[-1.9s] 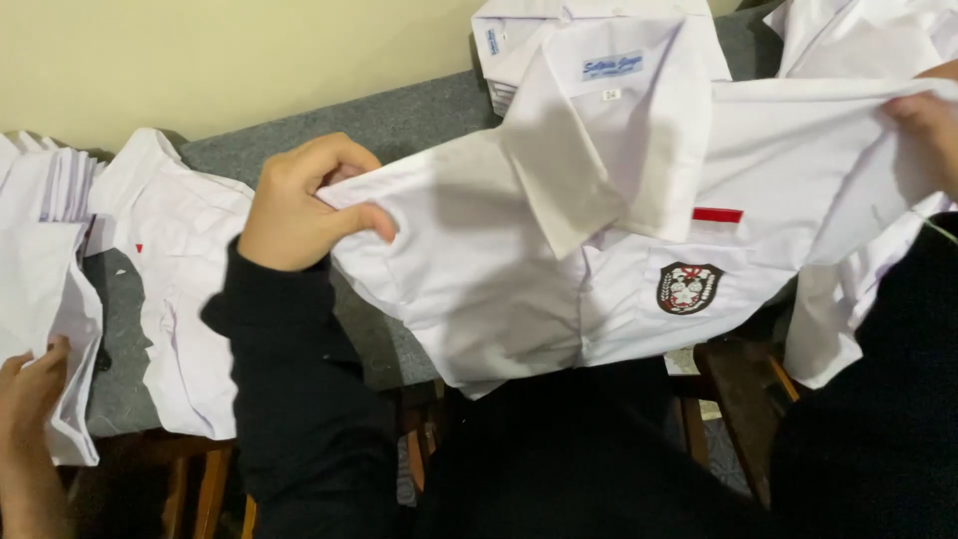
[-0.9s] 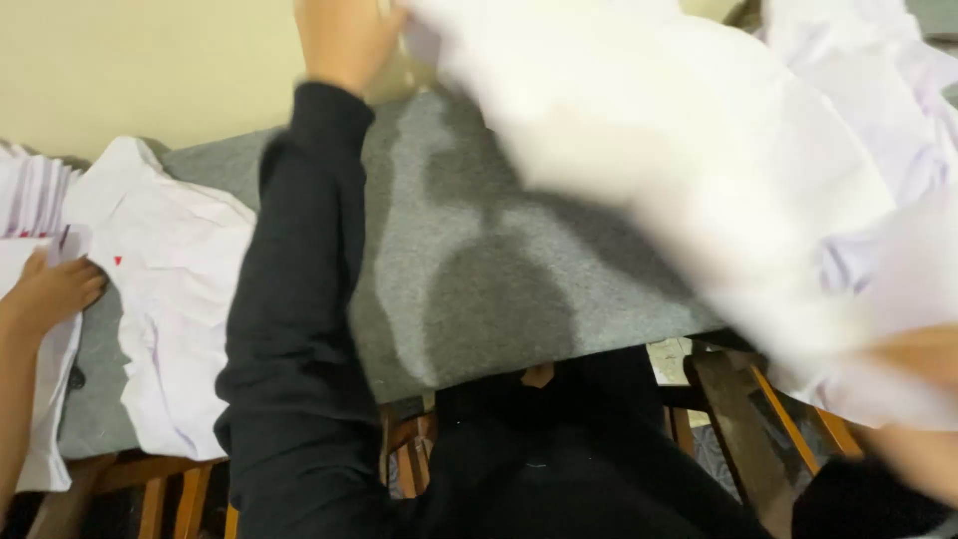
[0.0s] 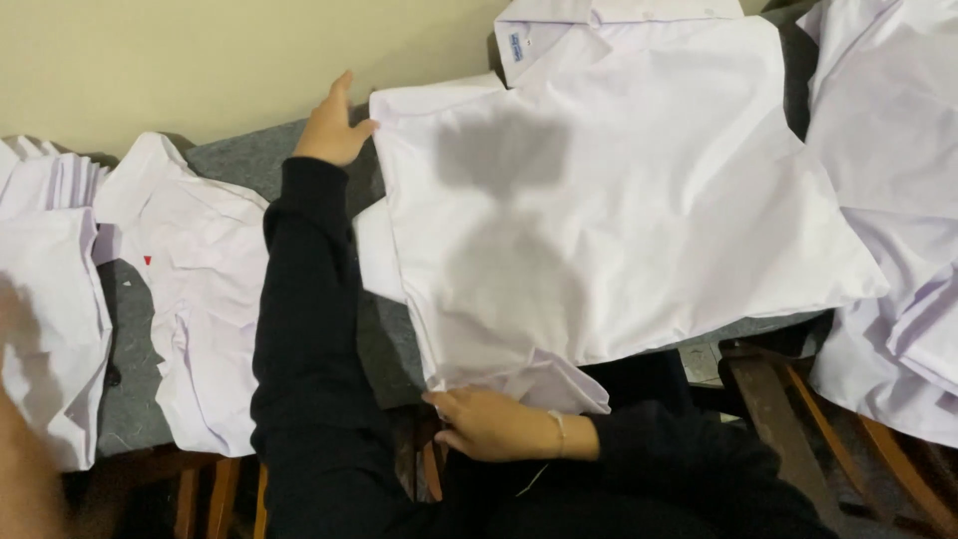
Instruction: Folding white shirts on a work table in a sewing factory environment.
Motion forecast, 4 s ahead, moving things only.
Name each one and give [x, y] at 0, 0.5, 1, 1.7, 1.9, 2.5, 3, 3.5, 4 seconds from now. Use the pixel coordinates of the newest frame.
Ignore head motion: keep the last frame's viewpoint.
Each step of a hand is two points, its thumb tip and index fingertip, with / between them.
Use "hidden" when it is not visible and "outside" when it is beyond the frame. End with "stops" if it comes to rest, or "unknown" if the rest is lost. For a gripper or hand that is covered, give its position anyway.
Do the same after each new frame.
white short-sleeved shirt: [606, 202] [604, 207] [604, 207] [599, 204] [598, 204] [568, 224] stops
left hand: [369, 121]/[349, 69] [375, 304]/[373, 314] [414, 356]/[417, 370] [411, 350]/[419, 371] [419, 349]/[424, 370] [360, 350]/[360, 359] [369, 350]/[365, 359] [365, 364]/[365, 372] [369, 367]/[370, 382]
right hand: [437, 440]/[424, 402] [609, 348]/[591, 336] [833, 295]/[865, 284] [832, 290]/[858, 289] [857, 288]/[884, 289] [805, 291]/[818, 282] [798, 287]/[812, 282] [798, 303]/[817, 298] [793, 305]/[812, 310]

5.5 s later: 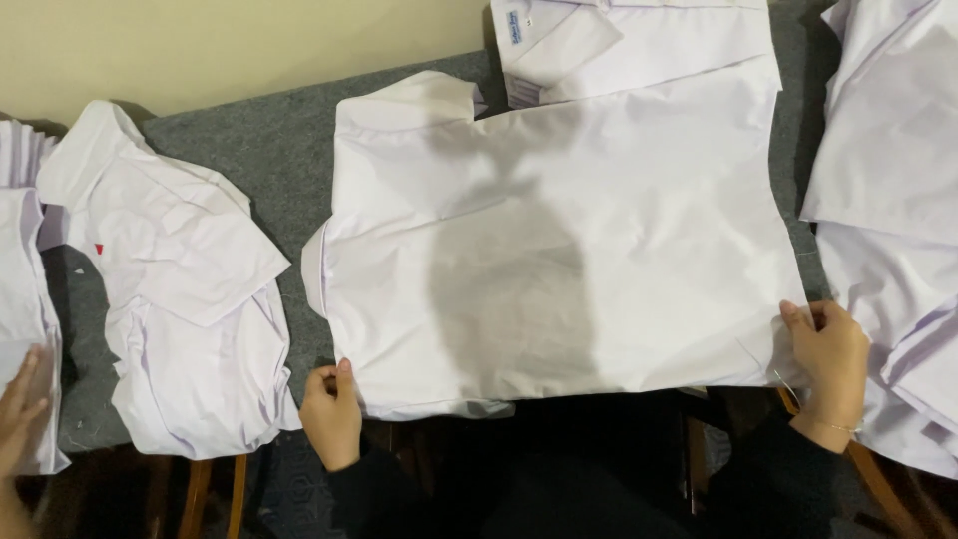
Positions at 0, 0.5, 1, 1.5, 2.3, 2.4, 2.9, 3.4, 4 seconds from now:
white short-sleeved shirt: [557, 247] [552, 245] [543, 249] [543, 248] [550, 259] [551, 263] [547, 268] stops
left hand: [17, 376]/[31, 342] [44, 377]/[54, 346] [78, 368]/[74, 344] [280, 180]/[286, 183] [330, 160]/[326, 168] [332, 165]/[330, 169] [370, 175]/[334, 148] [432, 227]/[407, 193] [397, 225]/[374, 192]
right hand: [785, 299]/[799, 313] [781, 239]/[797, 238] [755, 217]/[775, 213] [780, 122]/[792, 104] [753, 93]/[765, 88] [755, 102]/[759, 97] [732, 124]/[743, 102] [733, 126]/[737, 106] [736, 128]/[736, 113]

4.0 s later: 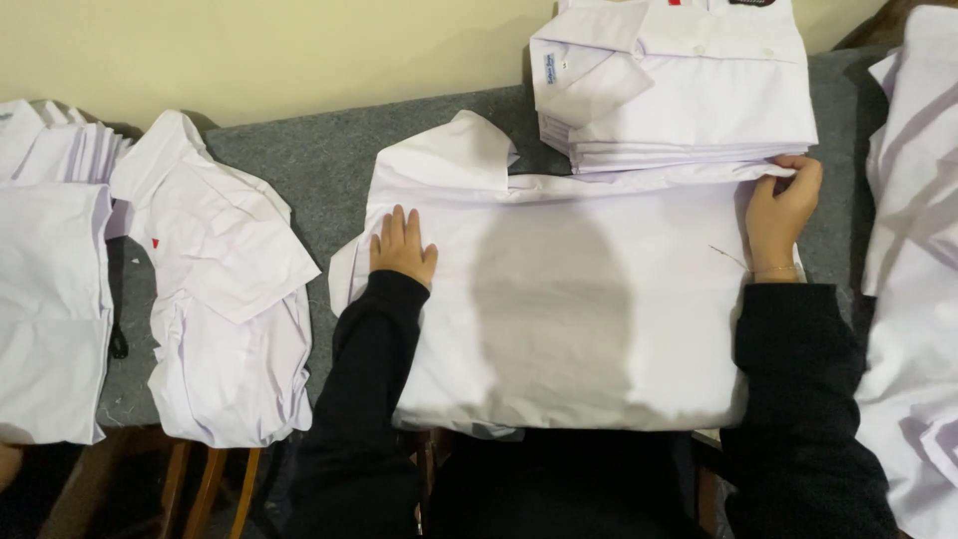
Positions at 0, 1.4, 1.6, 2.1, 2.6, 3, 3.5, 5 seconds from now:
white short-sleeved shirt: [572, 299] [588, 308] [592, 310] [599, 303] [589, 304] [584, 297] [584, 297] [565, 294]
left hand: [430, 245]/[412, 213] [444, 242]/[416, 206] [444, 243]/[415, 206] [442, 243]/[414, 206] [441, 244]/[412, 207] [442, 245]/[414, 208] [419, 249]/[410, 226] [368, 381]/[362, 393]
right hand: [779, 179]/[780, 164] [500, 125]/[493, 89] [493, 136]/[503, 86] [484, 91]/[495, 99] [434, 129]/[427, 101] [422, 155]/[421, 132] [401, 140]/[401, 127] [396, 221]/[383, 197]

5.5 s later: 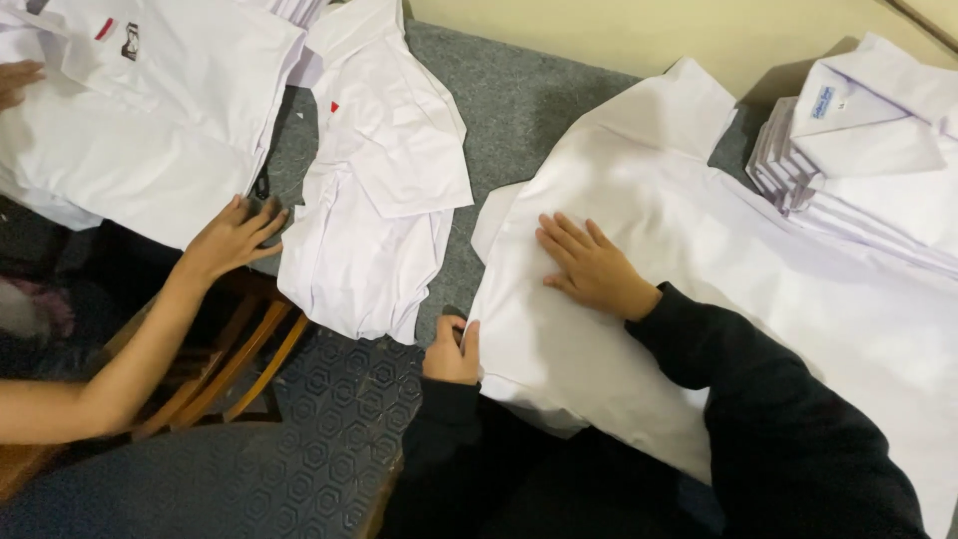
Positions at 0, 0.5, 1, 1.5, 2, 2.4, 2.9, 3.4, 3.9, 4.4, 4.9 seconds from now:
left hand: [474, 324]/[461, 329] [471, 324]/[461, 330] [470, 326]/[462, 327] [471, 327]/[461, 329] [471, 326]/[466, 332] [472, 328]/[465, 336] [472, 321]/[462, 333] [472, 323]/[463, 335] [474, 324]/[463, 334] [520, 203]/[505, 212] [548, 169]/[530, 171]
right hand: [541, 278]/[536, 229] [542, 278]/[536, 234] [541, 257]/[528, 223] [563, 193]/[554, 171] [600, 118]/[586, 101] [599, 107]/[597, 100] [564, 162]/[566, 147] [566, 161]/[553, 143] [572, 166]/[544, 156] [570, 163]/[565, 146] [575, 161]/[570, 144]

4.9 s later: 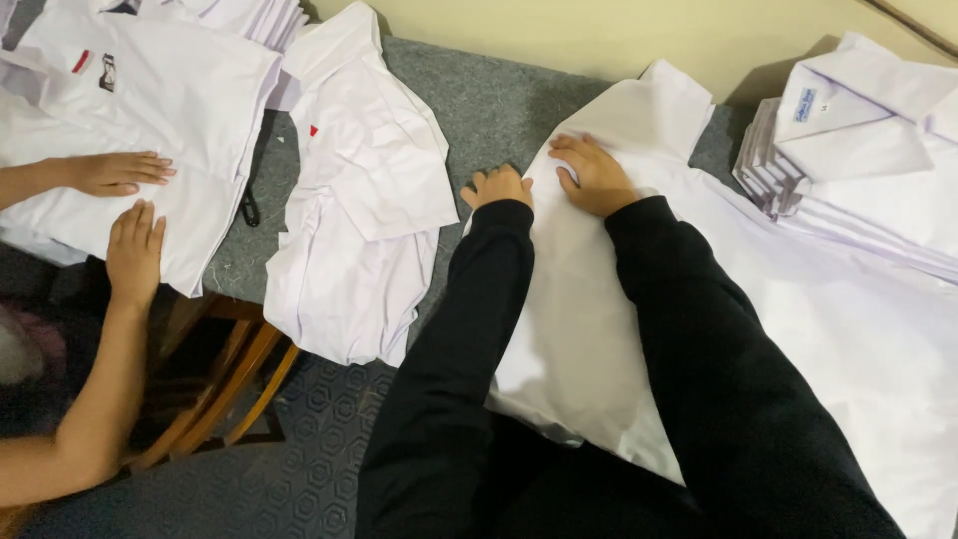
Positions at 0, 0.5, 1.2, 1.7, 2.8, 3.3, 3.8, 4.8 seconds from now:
left hand: [529, 180]/[511, 182] [530, 170]/[515, 178] [534, 159]/[534, 163] [585, 241]/[561, 196] [492, 384]/[479, 350] [465, 367]/[449, 373] [450, 371]/[449, 387] [564, 331]/[555, 288]
right hand: [556, 170]/[549, 153] [559, 167]/[545, 150] [558, 167]/[546, 142] [549, 172]/[546, 136] [542, 169]/[546, 134] [483, 324]/[471, 313] [489, 325]/[470, 303] [534, 267]/[524, 231]

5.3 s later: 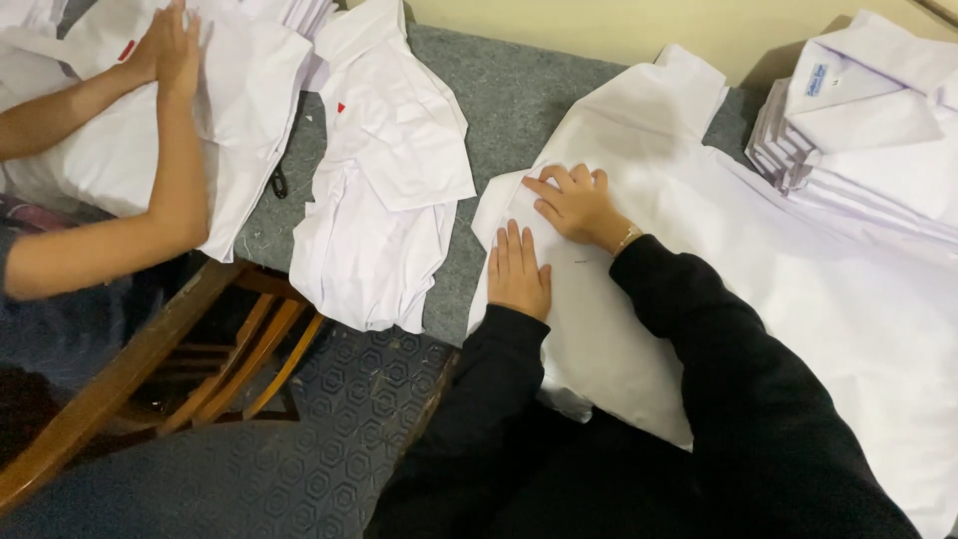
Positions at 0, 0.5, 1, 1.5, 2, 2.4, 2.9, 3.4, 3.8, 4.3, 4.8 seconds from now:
left hand: [547, 268]/[525, 231] [550, 278]/[519, 243] [525, 238]/[501, 210] [532, 259]/[502, 225] [562, 212]/[558, 182] [584, 215]/[580, 177] [568, 212]/[563, 178] [560, 290]/[550, 249] [562, 289]/[549, 248] [521, 274]/[519, 246] [451, 325]/[443, 332]
right hand: [538, 206]/[528, 182] [538, 199]/[535, 177] [511, 212]/[492, 189] [507, 203]/[489, 178] [594, 200]/[586, 164] [655, 223]/[663, 183] [734, 285]/[763, 236] [805, 392]/[842, 364] [894, 405]/[940, 397] [932, 427]/outside [942, 533]/outside

